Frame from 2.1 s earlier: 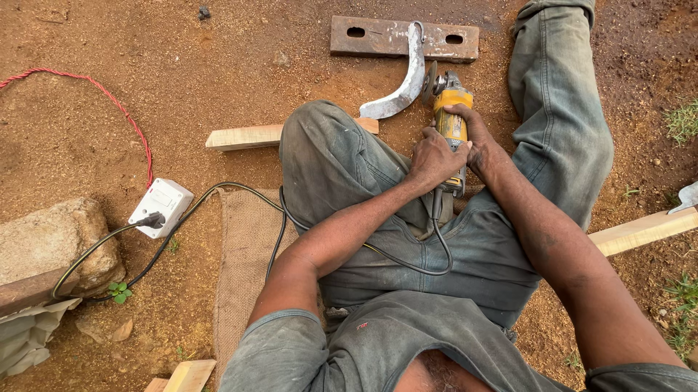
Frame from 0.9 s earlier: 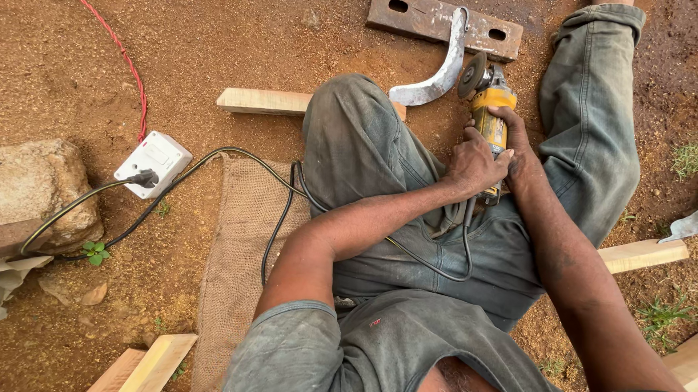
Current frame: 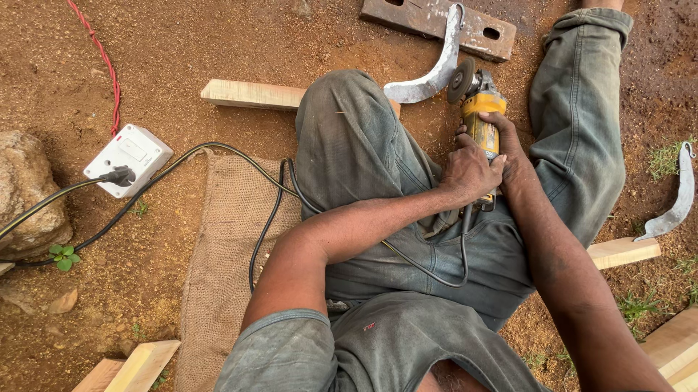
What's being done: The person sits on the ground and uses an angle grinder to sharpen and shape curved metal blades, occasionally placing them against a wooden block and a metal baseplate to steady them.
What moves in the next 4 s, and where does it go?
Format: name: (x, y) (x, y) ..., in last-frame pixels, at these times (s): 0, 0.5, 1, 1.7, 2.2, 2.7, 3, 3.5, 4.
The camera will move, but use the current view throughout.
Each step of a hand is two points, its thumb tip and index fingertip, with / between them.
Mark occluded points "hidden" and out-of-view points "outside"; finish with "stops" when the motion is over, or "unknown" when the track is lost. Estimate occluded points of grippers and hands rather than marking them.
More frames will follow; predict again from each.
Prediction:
yellow angle grinder: (482, 128) (486, 127) (485, 127) (486, 124) (486, 97) (471, 87) (472, 74) (469, 70) (487, 29)
left hand: (505, 158)/(466, 144) (504, 157)/(468, 142) (503, 157)/(464, 138) (503, 155)/(464, 136) (490, 123)/(481, 128) (464, 111)/(480, 126) (463, 100)/(482, 116) (458, 94)/(484, 109) (471, 55)/(492, 73)
right hand: (485, 113)/(464, 117) (486, 111)/(467, 114) (487, 111)/(469, 114) (488, 106)/(473, 107) (480, 97)/(477, 89) (456, 96)/(457, 83) (456, 91)/(458, 80) (453, 85)/(455, 74) (467, 44)/(470, 37)

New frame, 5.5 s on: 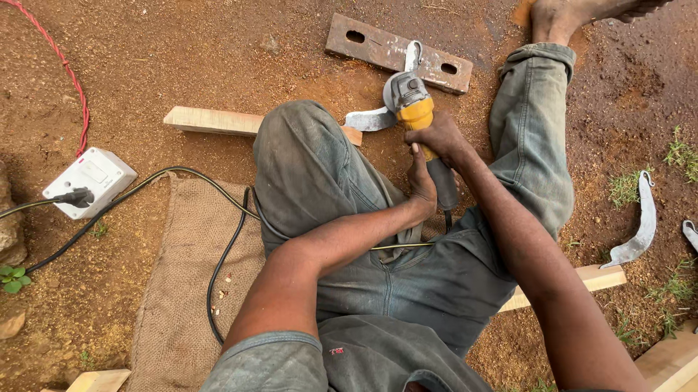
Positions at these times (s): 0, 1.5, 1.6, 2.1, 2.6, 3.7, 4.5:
yellow angle grinder: (419, 124) (433, 117) (454, 120) (559, 150) (559, 153) (417, 117) (393, 103)
curved blade with pinkish wooden handle: (351, 135) (351, 135) (351, 135) (355, 176) (326, 118) (312, 66) (312, 57)
left hand: (412, 143)/(443, 156) (424, 138)/(431, 152) (446, 145)/(437, 167) (230, 169)/(244, 136) (226, 71)/(224, 47) outside outside
right hand: (413, 133)/(419, 124) (421, 125)/(421, 116) (444, 127)/(440, 119) (574, 145)/(539, 134) (572, 149)/(540, 135) (402, 121)/(402, 110) (380, 102)/(377, 95)

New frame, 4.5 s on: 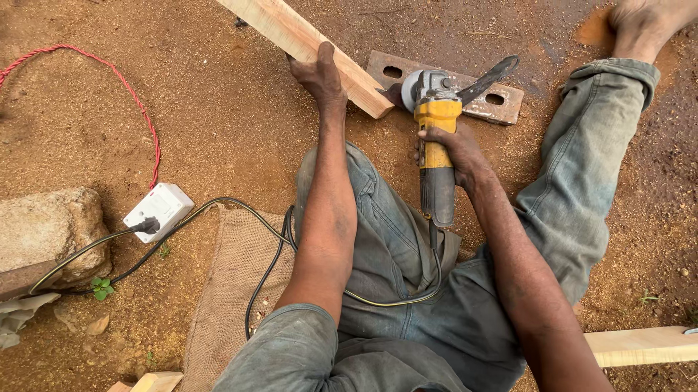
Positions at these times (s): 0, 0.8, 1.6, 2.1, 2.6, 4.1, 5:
yellow angle grinder: (437, 133) (448, 134) (453, 138) (451, 136) (481, 135) (527, 149) (531, 132)
curved blade with pinkish wooden handle: (366, 96) (370, 97) (375, 97) (377, 99) (375, 103) (397, 172) (405, 153)
left hand: (327, 47)/(310, 45) (329, 47)/(312, 46) (335, 48)/(319, 46) (337, 51)/(308, 45) (337, 57)/(304, 54) (431, 211)/(421, 217) (412, 205)/(391, 156)
right hand: (423, 135)/(424, 125) (431, 134)/(434, 125) (437, 140)/(441, 129) (436, 143)/(441, 131) (466, 144)/(473, 134) (511, 146)/(515, 141) (512, 131)/(520, 128)

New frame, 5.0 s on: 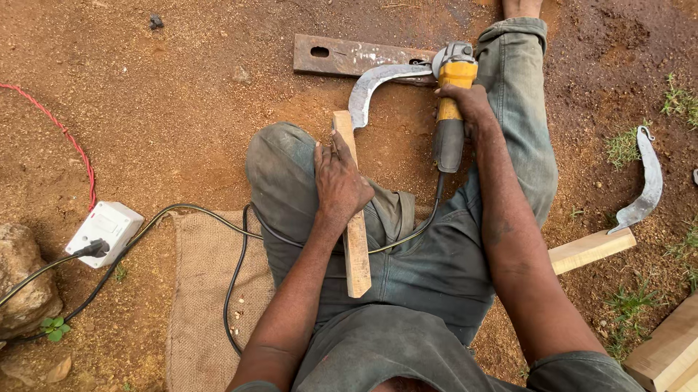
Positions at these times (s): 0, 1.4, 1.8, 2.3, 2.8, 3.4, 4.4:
yellow angle grinder: (454, 93) (417, 99) (410, 100) (406, 109) (405, 105) (432, 95) (486, 98)
curved blade with pinkish wooden handle: (344, 131) (347, 126) (346, 125) (346, 126) (346, 125) (348, 125) (136, 261)
left hand: (360, 178)/(330, 131) (365, 177)/(334, 130) (364, 176)/(333, 129) (363, 173)/(333, 127) (362, 170)/(331, 125) (361, 170)/(333, 126) (238, 205)/(137, 240)
right hand: (438, 94)/(443, 91) (404, 99)/(408, 91) (398, 103)/(402, 95) (393, 114)/(391, 104) (392, 116)/(391, 104) (416, 100)/(419, 91) (417, 51)/(414, 51)

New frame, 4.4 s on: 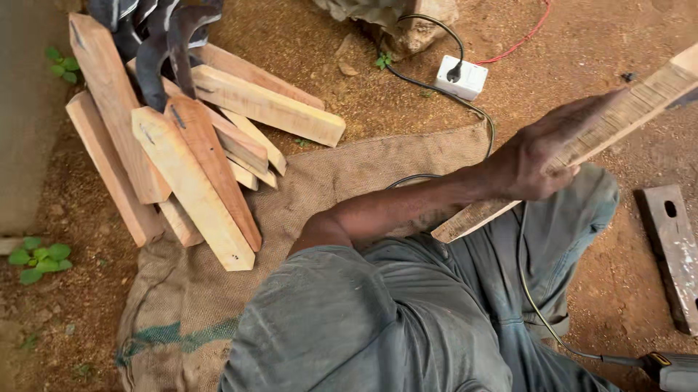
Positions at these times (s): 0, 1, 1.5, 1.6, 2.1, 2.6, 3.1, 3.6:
yellow angle grinder: (674, 370) (647, 364) (641, 317) (641, 317) (634, 338) (631, 352) (648, 380) (657, 359)
curved blade with pinkish wooden handle: (643, 100) (41, 114) hidden hidden hidden hidden hidden hidden
curved blade with pale wooden handle: outside outside outside outside outside outside outside (575, 187)
left hand: (572, 161)/(600, 102) (190, 29)/(197, 12) outside outside outside outside (644, 189)/(676, 185) (576, 122)/(578, 116)
right hand: (682, 284)/(674, 284) (690, 274)/(681, 271) (635, 306)/(629, 302) (637, 307)/(631, 303) (639, 330)/(633, 323) (629, 342)/(624, 334) (655, 368)/(651, 365) (662, 346)/(657, 341)

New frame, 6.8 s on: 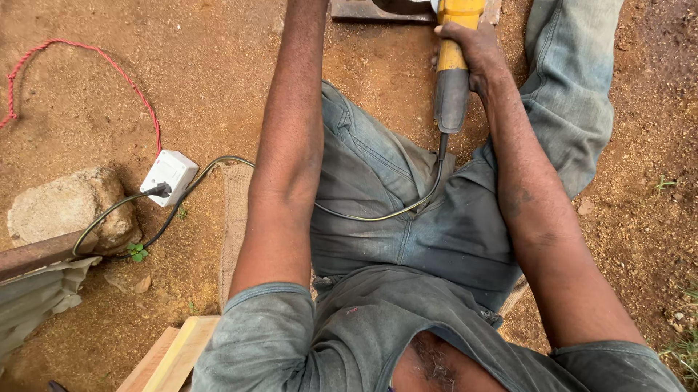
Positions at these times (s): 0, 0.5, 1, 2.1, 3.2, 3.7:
yellow angle grinder: (457, 38) (445, 38) (439, 67) (439, 72) (447, 73) (448, 72)
curved blade with pale wooden handle: hidden hidden (363, 8) (364, 5) outside outside
right hand: (440, 32)/(447, 24) (432, 28)/(435, 24) (440, 51)/(420, 59) (440, 51)/(420, 60) (443, 59)/(431, 59) (443, 59)/(430, 62)

